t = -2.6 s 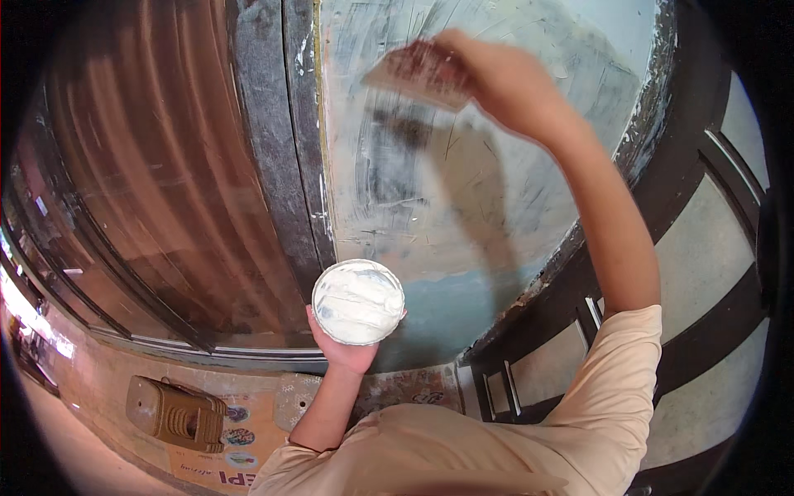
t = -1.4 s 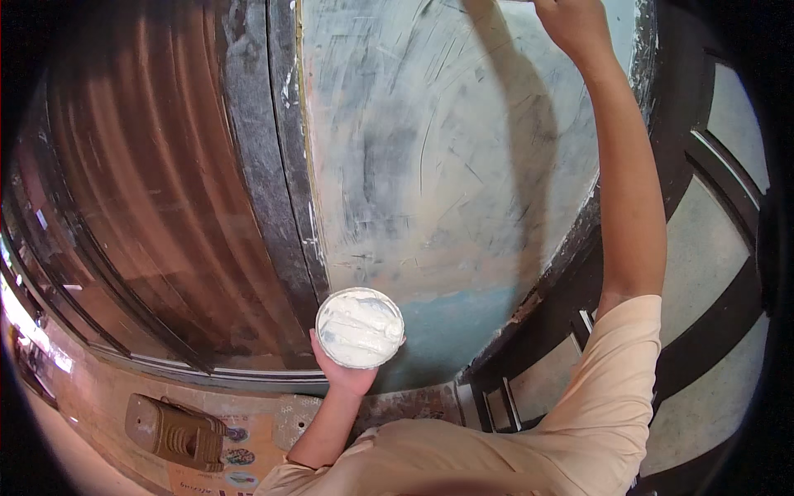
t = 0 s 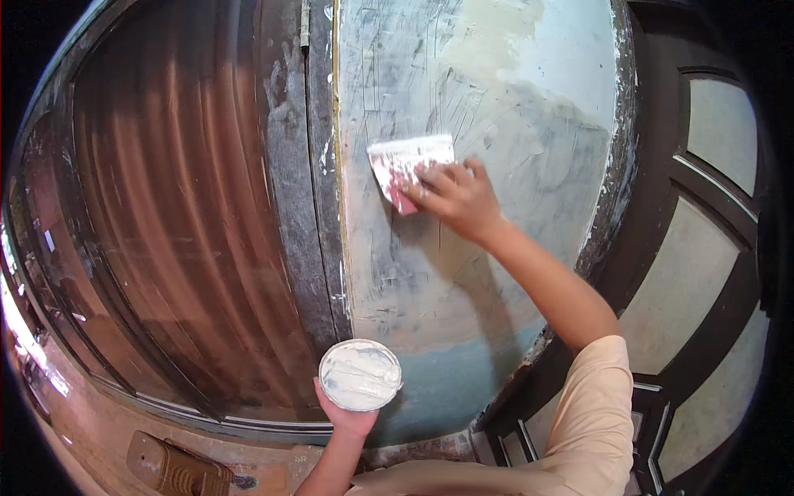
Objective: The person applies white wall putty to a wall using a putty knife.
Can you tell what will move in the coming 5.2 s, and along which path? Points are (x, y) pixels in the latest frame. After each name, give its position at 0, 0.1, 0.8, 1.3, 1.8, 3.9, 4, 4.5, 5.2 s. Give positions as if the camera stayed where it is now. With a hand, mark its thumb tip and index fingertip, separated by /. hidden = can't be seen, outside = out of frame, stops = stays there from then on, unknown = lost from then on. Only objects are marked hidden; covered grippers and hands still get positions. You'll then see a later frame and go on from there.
round tub of white putty: (360, 374) (355, 374) (346, 382) (351, 388) (368, 391) (351, 373) (351, 361) (365, 341) (355, 320)
red putty knife: (409, 167) (415, 216) (400, 312) (535, 86) (559, 115) (528, 24) (483, 59) (367, 298) (402, 41)
left hand: (313, 377)/(345, 350) (308, 376)/(341, 350) (302, 381)/(336, 358) (307, 387)/(341, 361) (320, 391)/(353, 366) (303, 374)/(338, 347) (302, 360)/(337, 333) (318, 331)/(352, 298) (299, 322)/(338, 288)
right hand: (424, 191)/(411, 185) (430, 230)/(418, 227) (424, 316)/(418, 313) (541, 96)/(547, 96) (561, 115)/(570, 122) outside/(542, 9) (506, 41)/(505, 42) (374, 281)/(375, 270) (428, 20)/(429, 20)

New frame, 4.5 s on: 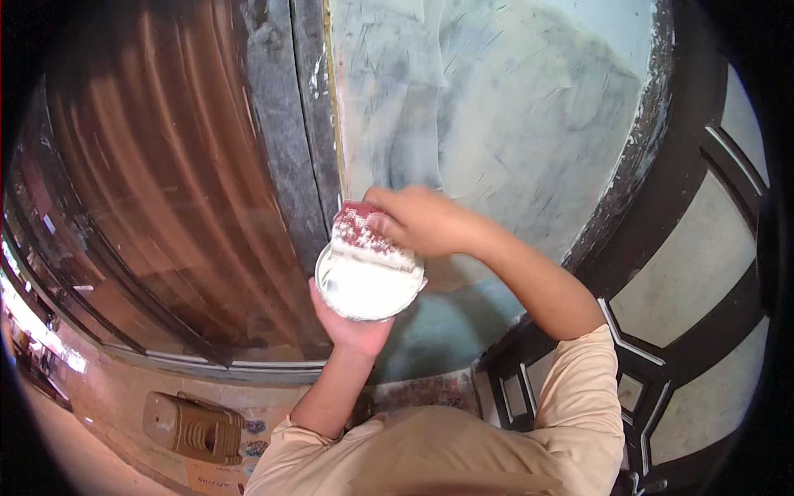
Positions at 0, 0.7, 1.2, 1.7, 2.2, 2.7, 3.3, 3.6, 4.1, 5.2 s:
round tub of white putty: (367, 284) (356, 261) (339, 270) (349, 274) (359, 277) (361, 289) (361, 300) (382, 303) (417, 304) (476, 313)
red putty knife: (368, 237) outside outside outside outside outside (559, 31) (511, 52) (589, 96) (567, 147)
left hand: (316, 274)/(353, 236) (294, 266)/(336, 225) (284, 276)/(323, 236) (290, 278)/(333, 241) (305, 278)/(348, 244) (306, 290)/(347, 257) (310, 295)/(353, 267) (328, 294)/(370, 268) (366, 299)/(406, 272) (434, 312)/(464, 283)
right hand: (376, 218)/(378, 205) outside outside outside outside outside (583, 37)/(577, 32) (534, 57)/(537, 63) (603, 114)/(599, 106) (565, 166)/(552, 170)

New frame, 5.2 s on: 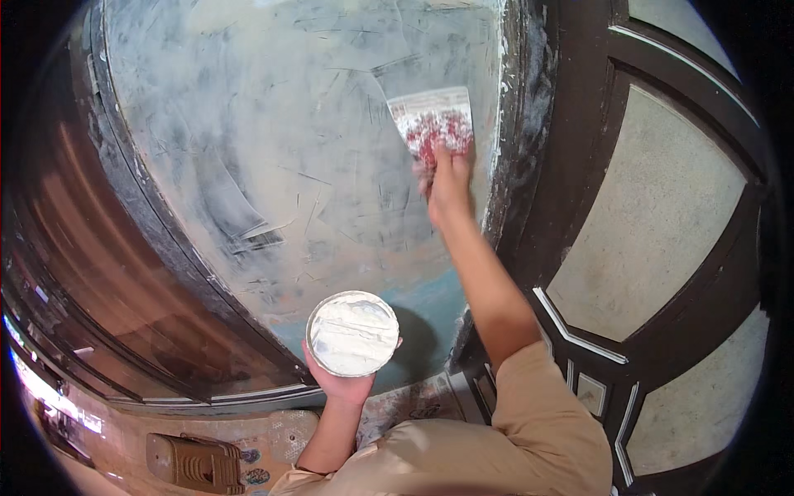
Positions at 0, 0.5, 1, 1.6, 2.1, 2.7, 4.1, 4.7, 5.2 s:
round tub of white putty: (352, 334) (355, 332) (354, 337) (290, 340) (245, 338) (238, 347) (255, 350) (264, 350) (259, 354)
red putty knife: (434, 124) (435, 260) (349, 292) (312, 296) (282, 254) (268, 218) (321, 276) (286, 303) (263, 196)
left hand: (301, 338)/(337, 304) (309, 339)/(339, 306) (306, 342)/(334, 307) (252, 346)/(275, 313) (209, 350)/(228, 316) (202, 356)/(225, 326) (218, 353)/(244, 328) (229, 353)/(251, 328) (224, 356)/(247, 331)
right hand: (437, 147)/(424, 156) (445, 279)/(435, 282) (358, 287)/(357, 275) (326, 297)/(327, 284) (298, 265)/(299, 276) (284, 242)/(282, 254) (323, 293)/(323, 288) (299, 302)/(291, 276) (278, 197)/(296, 188)

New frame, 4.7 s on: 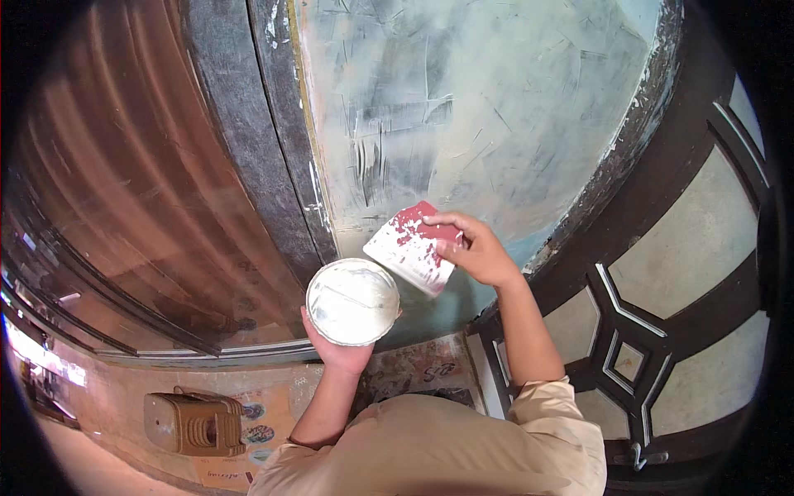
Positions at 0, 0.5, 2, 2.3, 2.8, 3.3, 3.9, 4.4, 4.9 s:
red putty knife: (414, 247) (423, 118) (466, 109) (380, 218) (372, 224) (366, 238) (355, 263) (387, 147) (360, 213)
right hand: (435, 247)/(422, 216) (451, 125)/(472, 122) (482, 120)/(493, 123) (410, 205)/(420, 199) (403, 212)/(419, 204) (396, 225)/(411, 217) (383, 255)/(392, 248) (407, 166)/(433, 164) (385, 213)/(404, 205)

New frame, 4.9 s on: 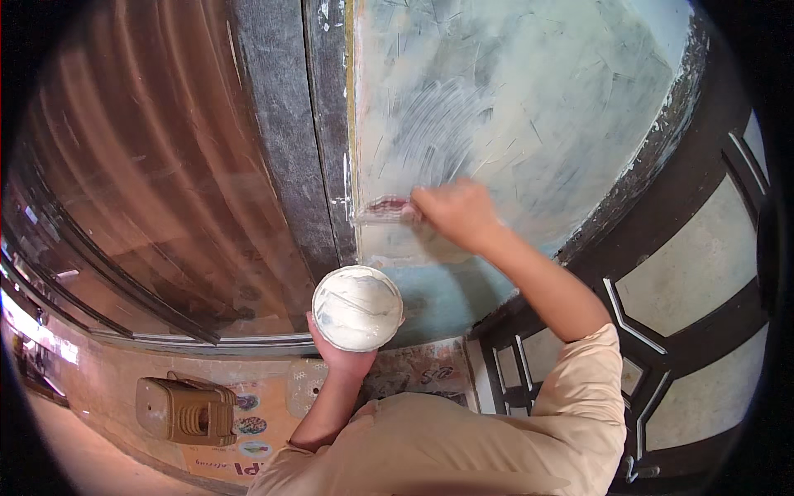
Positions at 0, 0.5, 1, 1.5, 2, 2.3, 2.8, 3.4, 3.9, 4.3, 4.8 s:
round tub of white putty: (357, 309) (359, 306) (376, 301) (413, 313) (423, 315) (424, 304) (400, 299) (388, 275) (380, 284) (383, 292) (400, 285)
red putty knife: (387, 208) (412, 160) (596, 80) (421, 297) (432, 302) (431, 290) (445, 276) (442, 46) (451, 43) (456, 52) (476, 43)
left hand: (308, 311)/(343, 279) (313, 308)/(347, 277) (326, 304)/(365, 273) (364, 309)/(401, 280) (377, 313)/(408, 285) (378, 301)/(408, 272) (350, 302)/(387, 264) (327, 276)/(369, 239) (322, 281)/(367, 252) (329, 284)/(375, 259) unknown
right hand: (413, 211)/(432, 205) (454, 160)/(473, 149) (607, 105)/(601, 98) (432, 294)/(437, 287) (447, 305)/(448, 292) (449, 295)/(449, 283) (472, 280)/(469, 258) (478, 50)/(480, 45) (493, 37)/(501, 36) (499, 43)/(507, 44) (518, 35)/(524, 35)

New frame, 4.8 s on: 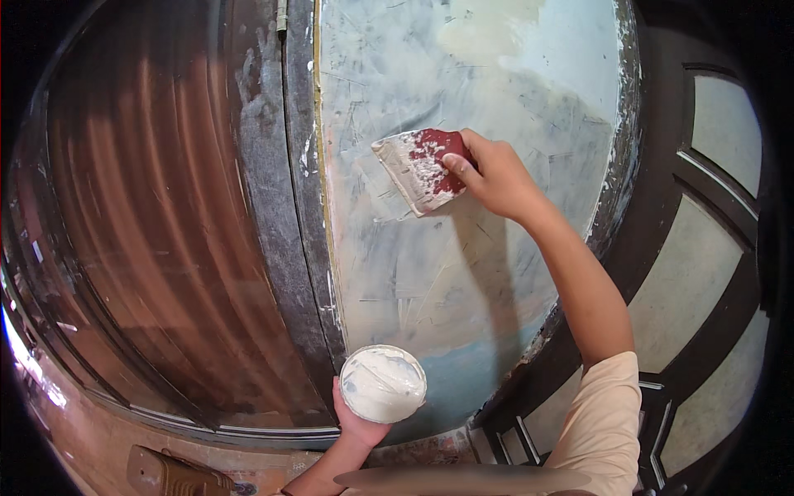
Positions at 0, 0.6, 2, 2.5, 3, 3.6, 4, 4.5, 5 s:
round tub of white putty: (383, 378) (400, 369) (429, 383) (444, 376) (452, 379) (440, 382) (428, 386) (412, 393) (410, 393)
red putty knife: (423, 167) (448, 120) (562, 48) (562, 83) (563, 44) (546, 66) (537, 23) (528, 17) (527, 68)
right hand: (454, 153)/(462, 149) (485, 110)/(491, 106) (571, 69)/(570, 55) (566, 111)/(565, 98) (575, 71)/(565, 49) (558, 90)/(550, 68) (551, 51)/(542, 26) (542, 48)/(530, 24) (549, 97)/(533, 71)

